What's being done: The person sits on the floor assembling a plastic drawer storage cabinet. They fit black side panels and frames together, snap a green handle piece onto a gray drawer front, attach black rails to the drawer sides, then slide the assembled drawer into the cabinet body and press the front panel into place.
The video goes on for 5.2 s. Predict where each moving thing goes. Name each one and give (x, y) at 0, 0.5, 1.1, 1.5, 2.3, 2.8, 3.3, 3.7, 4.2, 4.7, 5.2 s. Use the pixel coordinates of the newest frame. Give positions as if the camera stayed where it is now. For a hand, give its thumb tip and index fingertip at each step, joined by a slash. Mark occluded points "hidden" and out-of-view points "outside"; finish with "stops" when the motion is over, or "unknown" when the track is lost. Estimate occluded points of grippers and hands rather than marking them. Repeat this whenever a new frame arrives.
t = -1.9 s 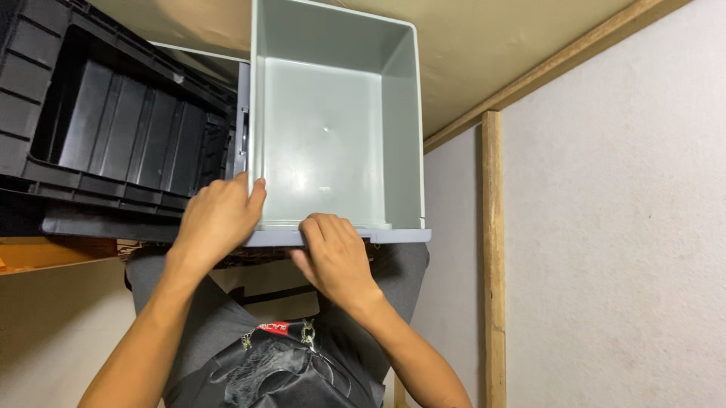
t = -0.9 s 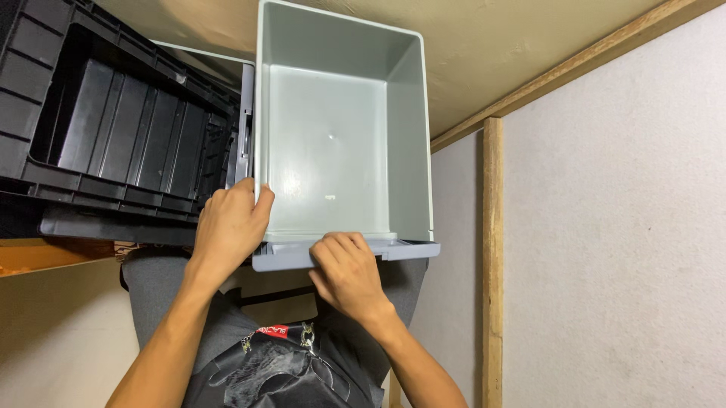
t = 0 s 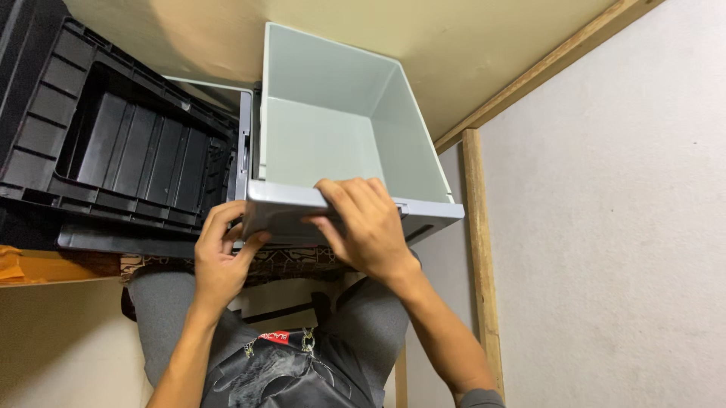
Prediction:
pale green plastic drawer bin: (340, 130) (340, 161) (340, 209) (340, 259) (351, 353) (337, 334) (336, 320) (319, 314) (315, 324) stops
gray drawer front panel: (349, 218) (378, 190) (380, 158) (381, 151) (350, 223) (337, 222) (327, 208) (315, 199) (314, 208) (317, 208) (320, 204)
left hand: (266, 233)/(254, 206) (262, 213)/(248, 197) (241, 198)/(238, 194) (255, 196)/(240, 171) (266, 294)/(291, 211) (266, 245)/(280, 204) (245, 241)/(264, 197) (186, 218)/(232, 189) (172, 238)/(225, 192) (168, 239)/(225, 195) (175, 217)/(231, 188)
right hand: (314, 219)/(320, 185) (342, 158)/(362, 93) (355, 241)/(356, 176) (366, 250)/(364, 159) (385, 301)/(354, 216) (359, 286)/(338, 215) (374, 255)/(364, 194) (434, 232)/(411, 192) (445, 240)/(412, 208) (452, 231)/(421, 204) (457, 242)/(427, 208)

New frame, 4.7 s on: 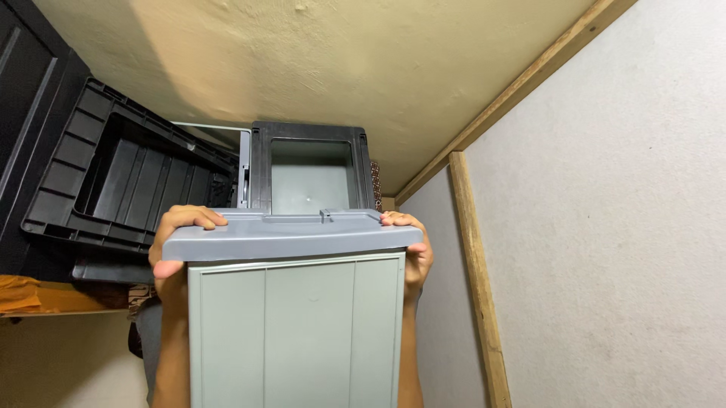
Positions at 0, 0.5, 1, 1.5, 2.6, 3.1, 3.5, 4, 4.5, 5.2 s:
pale green plastic drawer bin: (296, 340) (298, 338) (297, 340) (299, 339) (301, 336) (304, 349) (295, 370) (304, 378) (303, 309) (300, 162)
gray drawer front panel: (293, 233) (296, 229) (293, 231) (296, 227) (309, 229) (305, 229) (291, 267) (293, 258) (285, 205) (309, 234)
left hand: (156, 271)/(212, 228) (163, 251)/(217, 221) (164, 258)/(199, 209) (166, 260)/(185, 231) (238, 284)/(221, 253) (231, 308)/(140, 211) (226, 344)/(176, 256) (129, 313)/(170, 259) (101, 272)/(88, 169) (223, 283)/(214, 234)
right hand: (420, 246)/(394, 223) (425, 255)/(399, 225) (423, 248)/(398, 222) (424, 250)/(399, 228) (437, 249)/(419, 229) (463, 271)/(418, 256) (442, 307)/(396, 270) (453, 303)/(431, 245) (478, 274)/(477, 173) (395, 256)/(401, 203)

